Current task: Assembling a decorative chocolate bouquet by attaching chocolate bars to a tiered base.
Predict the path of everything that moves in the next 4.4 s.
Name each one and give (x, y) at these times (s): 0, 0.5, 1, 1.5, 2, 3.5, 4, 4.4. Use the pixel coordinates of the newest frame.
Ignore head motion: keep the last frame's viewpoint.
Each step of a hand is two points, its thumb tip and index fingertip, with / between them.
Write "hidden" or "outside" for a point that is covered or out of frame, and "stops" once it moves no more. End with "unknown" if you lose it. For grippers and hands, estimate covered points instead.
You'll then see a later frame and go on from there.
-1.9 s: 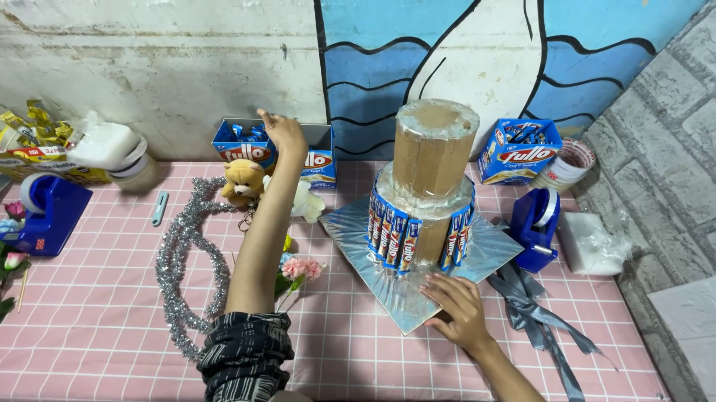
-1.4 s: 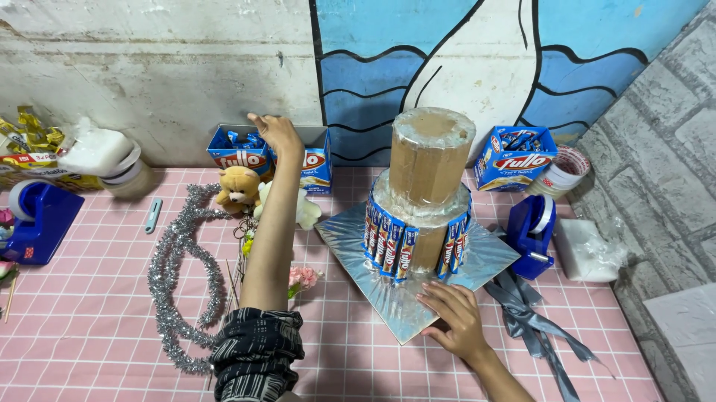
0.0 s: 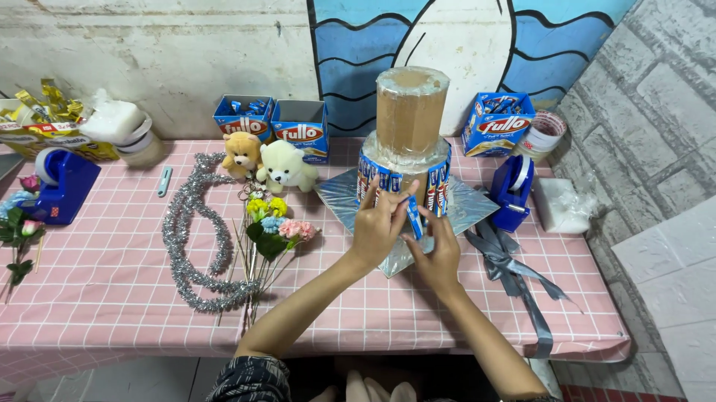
blue Fullo chocolate bar: (415, 218) (422, 206) (400, 200) stops
left hand: (407, 201)/(402, 203) (396, 183)/(392, 161) (405, 192)/(390, 167) (405, 187)/(392, 168) (410, 213)/(390, 165) stops
right hand: (402, 235)/(420, 209) (410, 220)/(434, 201) (393, 214)/(410, 204) (394, 220)/(407, 211) (397, 218)/(405, 211) (522, 197)/(524, 198) (518, 226)/(522, 223) (470, 191)/(469, 189)

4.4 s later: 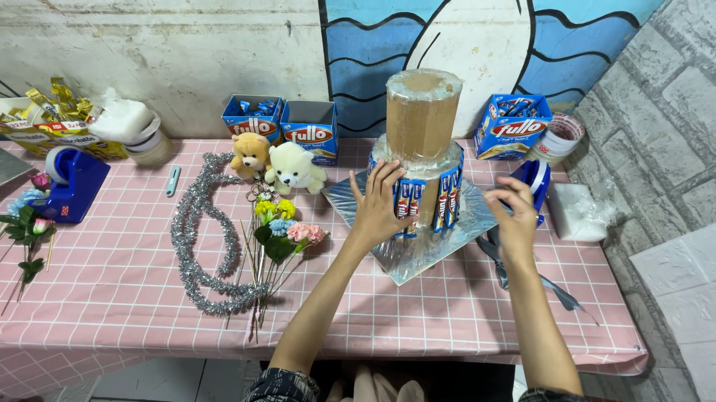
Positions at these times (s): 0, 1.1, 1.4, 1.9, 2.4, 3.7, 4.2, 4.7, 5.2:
left hand: (419, 218)/(403, 172) (414, 219)/(402, 172) (413, 218)/(402, 171) (416, 219)/(402, 171) (416, 219)/(401, 171) (410, 230)/(404, 171) (410, 230)/(405, 171) (413, 227)/(403, 171) (413, 225)/(402, 170)
right hand: (487, 198)/(486, 196) (416, 184)/(423, 178) (416, 184)/(423, 175) (417, 184)/(423, 183) (415, 186)/(422, 177) (536, 205)/(538, 201) (526, 227)/(531, 226) (487, 226)/(486, 225) (426, 240)/(428, 224)

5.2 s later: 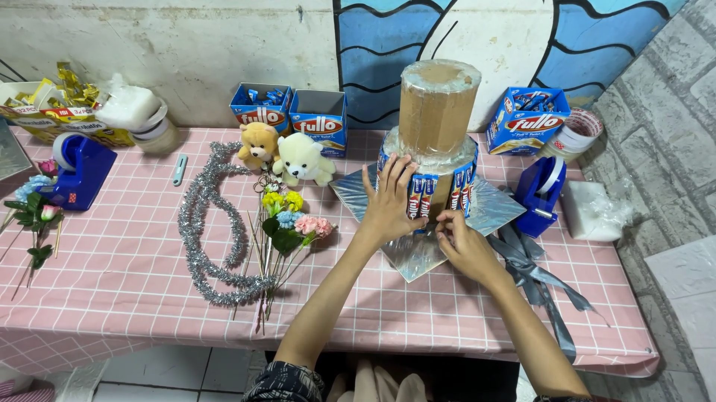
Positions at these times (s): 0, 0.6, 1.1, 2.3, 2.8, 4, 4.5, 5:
blue Fullo chocolate bar: hidden hidden hidden hidden hidden hidden (358, 131) (440, 225)
left hand: (424, 221)/(415, 165) (422, 221)/(414, 166) (419, 219)/(415, 166) (345, 100)/(339, 107) (333, 124)/(325, 123) (333, 98)/(330, 89) (338, 121)/(327, 107) (433, 219)/(436, 211)
right hand: (437, 237)/(439, 220) (428, 232)/(435, 218) (436, 226)/(438, 215) (433, 240)/(428, 236) (434, 237)/(427, 234) (443, 233)/(435, 237) (448, 247)/(438, 246) (450, 247)/(440, 244)

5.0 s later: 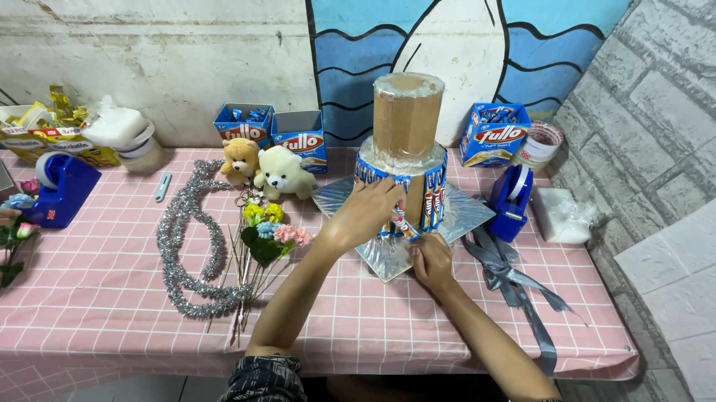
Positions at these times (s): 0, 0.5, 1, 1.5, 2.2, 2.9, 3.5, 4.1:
blue Fullo chocolate bar: (405, 226) (418, 224) (435, 211) (428, 210) stops
left hand: (396, 218)/(399, 210) (417, 216)/(438, 191) (399, 209)/(403, 168) (391, 209)/(399, 168) (384, 227)/(397, 169) (403, 219)/(398, 169) (398, 225)/(398, 169) (388, 237)/(398, 171)
right hand: (417, 248)/(409, 247) (416, 230)/(420, 221) (425, 221)/(431, 218) (419, 221)/(425, 217) (415, 223)/(421, 220) stops

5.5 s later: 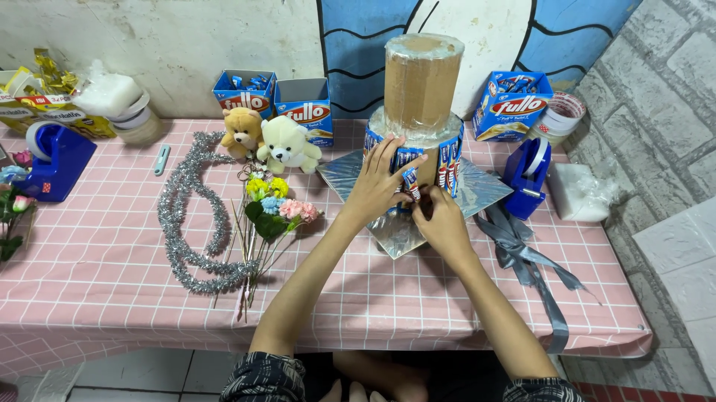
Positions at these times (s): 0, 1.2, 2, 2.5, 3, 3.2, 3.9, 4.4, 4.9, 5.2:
left hand: (414, 201)/(426, 157) (414, 201)/(426, 158) (428, 194)/(428, 156) (428, 193)/(426, 155) (426, 193)/(425, 155) (426, 194)/(425, 155) (428, 195)/(407, 159) stops
right hand: (414, 205)/(420, 194) (411, 203)/(424, 197) (432, 203)/(441, 192) (532, 182)/(539, 189) (533, 197)/(537, 198) (531, 207)/(536, 203) (436, 158)/(436, 154) (421, 147)/(424, 140) (422, 148)/(421, 142) (418, 195)/(422, 160)

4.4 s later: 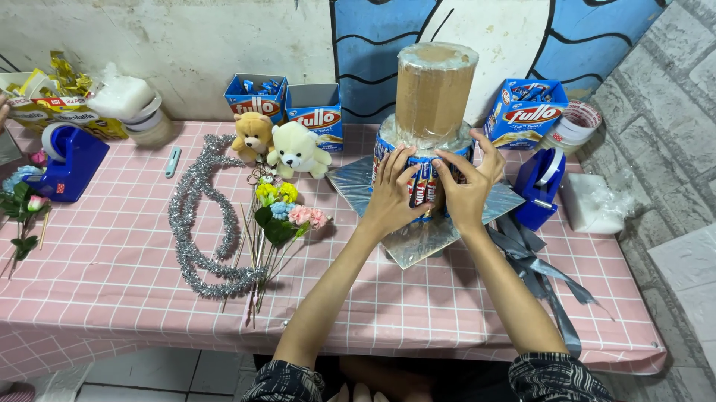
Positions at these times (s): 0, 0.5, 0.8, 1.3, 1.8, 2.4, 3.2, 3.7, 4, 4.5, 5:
left hand: (437, 203)/(419, 168) (436, 204)/(421, 167) (440, 204)/(423, 167) (439, 204)/(423, 165) (439, 204)/(422, 166) (439, 204)/(422, 167) (437, 205)/(422, 167) (432, 204)/(423, 167) (435, 205)/(423, 168) (407, 204)/(423, 165) (402, 202)/(424, 163)
right hand: (434, 157)/(437, 150) (435, 157)/(434, 151) (429, 205)/(434, 169) (547, 196)/(554, 203) (546, 207)/(548, 211) (527, 205)/(521, 204) (438, 218)/(439, 203) (436, 217)/(439, 200) (439, 213)/(448, 202) (433, 217)/(432, 218) (437, 224)/(419, 223)

